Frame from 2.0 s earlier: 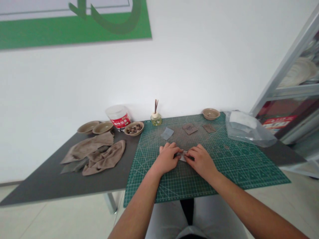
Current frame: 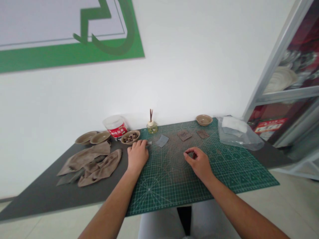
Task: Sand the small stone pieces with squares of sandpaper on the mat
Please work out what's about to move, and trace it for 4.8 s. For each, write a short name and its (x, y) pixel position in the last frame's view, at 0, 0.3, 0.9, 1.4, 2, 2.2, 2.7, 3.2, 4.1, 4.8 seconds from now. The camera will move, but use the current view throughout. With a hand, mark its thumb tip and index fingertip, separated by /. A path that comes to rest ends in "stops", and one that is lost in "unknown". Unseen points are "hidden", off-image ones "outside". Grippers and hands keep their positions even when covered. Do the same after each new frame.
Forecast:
bunch of diffuser reeds: (151, 116) (151, 116) (151, 116) (147, 116) (149, 115) (150, 113) (163, 112) (175, 139) (176, 139) (165, 122)
small dark stone: (185, 153) (181, 153) hidden hidden hidden hidden hidden (160, 144) (162, 145) (166, 149)
left hand: (149, 150)/(151, 145) (162, 149)/(163, 146) (168, 150)/(166, 146) (166, 152)/(166, 147) (168, 152)/(167, 147) (168, 152)/(167, 147) (163, 147)/(161, 143) (165, 146)/(163, 142) (166, 148)/(164, 144) (167, 152)/(167, 148)
right hand: (186, 154)/(186, 154) (182, 156)/(182, 153) (154, 122)/(158, 116) (142, 113)/(145, 117) (146, 115)/(149, 116) (146, 113)/(149, 116) (165, 106)/(166, 109) (183, 132)/(182, 135) (185, 132)/(183, 135) (172, 117)/(171, 119)

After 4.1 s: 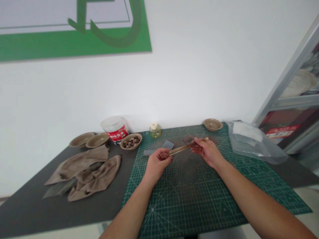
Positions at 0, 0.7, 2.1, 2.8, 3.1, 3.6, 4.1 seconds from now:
bunch of diffuser reeds: (184, 147) (174, 127) (154, 116) (153, 119) stops
left hand: (174, 158)/(171, 152) (175, 162)/(174, 157) (174, 165)/(175, 160) (170, 161)/(168, 158) (173, 163)/(171, 157) (174, 161)/(172, 157) (171, 164)/(174, 162)
right hand: (196, 140)/(193, 143) (182, 122)/(181, 123) (150, 115)/(153, 117) (164, 160)/(168, 156) (171, 160)/(172, 156) (208, 124)/(210, 122) (203, 122)/(203, 120)

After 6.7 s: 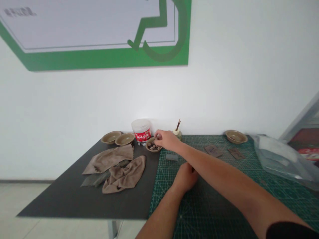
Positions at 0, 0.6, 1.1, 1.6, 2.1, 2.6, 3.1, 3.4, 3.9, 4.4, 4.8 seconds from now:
folded brown-gray sandpaper: (237, 154) (237, 154) (237, 154) (237, 154) (237, 154) (233, 151) (231, 150) (220, 154) (209, 156) (206, 159) (210, 156)
small dark stone: (155, 139) (217, 172) (199, 159) (198, 160) (199, 162) (199, 164) (201, 164) (208, 157) (204, 158) stops
right hand: (157, 143)/(156, 139) (218, 175)/(213, 174) (235, 152)/(233, 149) (216, 155)/(215, 148) (214, 153)/(214, 153) (229, 150)/(231, 147) (234, 156)/(234, 156) (223, 158)/(222, 158) (211, 157)/(209, 154) stops

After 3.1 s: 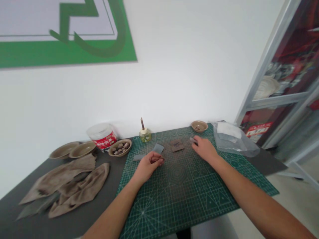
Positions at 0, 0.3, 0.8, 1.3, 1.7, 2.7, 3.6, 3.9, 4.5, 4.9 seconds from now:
folded brown-gray sandpaper: (193, 140) (181, 146) (170, 150) (168, 154) (170, 150) (170, 152) (169, 151) (173, 149) (172, 154) (171, 152)
small dark stone: (162, 159) (168, 152) (166, 154) (166, 156) (168, 154) (168, 154) (166, 152) (167, 155) stops
left hand: (165, 160)/(163, 160) (169, 155)/(168, 153) (167, 155)/(166, 154) (167, 158)/(167, 159) (168, 158)/(167, 158) (169, 157)/(168, 156) (167, 154)/(164, 154) (168, 156)/(166, 154) (170, 158)/(166, 155) (169, 156)/(167, 152)
right hand: (194, 145)/(195, 145) (182, 149)/(182, 149) (170, 152)/(170, 149) (169, 153)/(169, 151) (170, 151)/(171, 150) (172, 155)/(168, 152) (173, 155)/(169, 154) (176, 152)/(172, 150) (172, 156)/(168, 154) (173, 154)/(170, 154)

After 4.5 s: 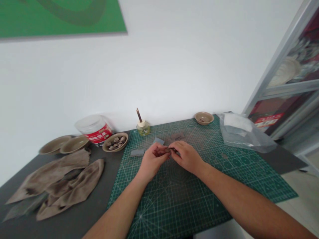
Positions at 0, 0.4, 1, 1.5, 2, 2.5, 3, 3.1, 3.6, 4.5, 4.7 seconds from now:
folded brown-gray sandpaper: (172, 150) (171, 147) (171, 149) (174, 145) (176, 143) (174, 149) (173, 150) (173, 151) (173, 151) (176, 148) (175, 150)
right hand: (173, 152)/(169, 151) (174, 150)/(170, 150) (174, 152)/(169, 152) (176, 143)/(171, 147) (175, 143)/(175, 144) (172, 150)/(169, 147) (172, 152)/(167, 150) (172, 152)/(167, 150) (174, 152)/(167, 150) (172, 151)/(172, 149) (172, 152)/(170, 150)

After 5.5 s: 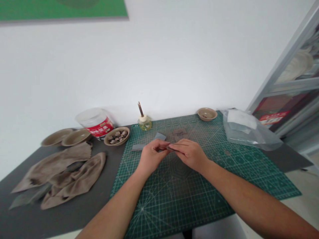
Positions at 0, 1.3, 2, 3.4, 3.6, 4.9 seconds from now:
folded brown-gray sandpaper: (173, 148) (179, 140) (171, 145) (171, 146) (176, 142) (171, 144)
right hand: (175, 151)/(167, 148) (177, 145)/(181, 146) (171, 147)/(171, 144) (173, 147)/(175, 143) (175, 143)/(177, 138) (174, 150)/(168, 144)

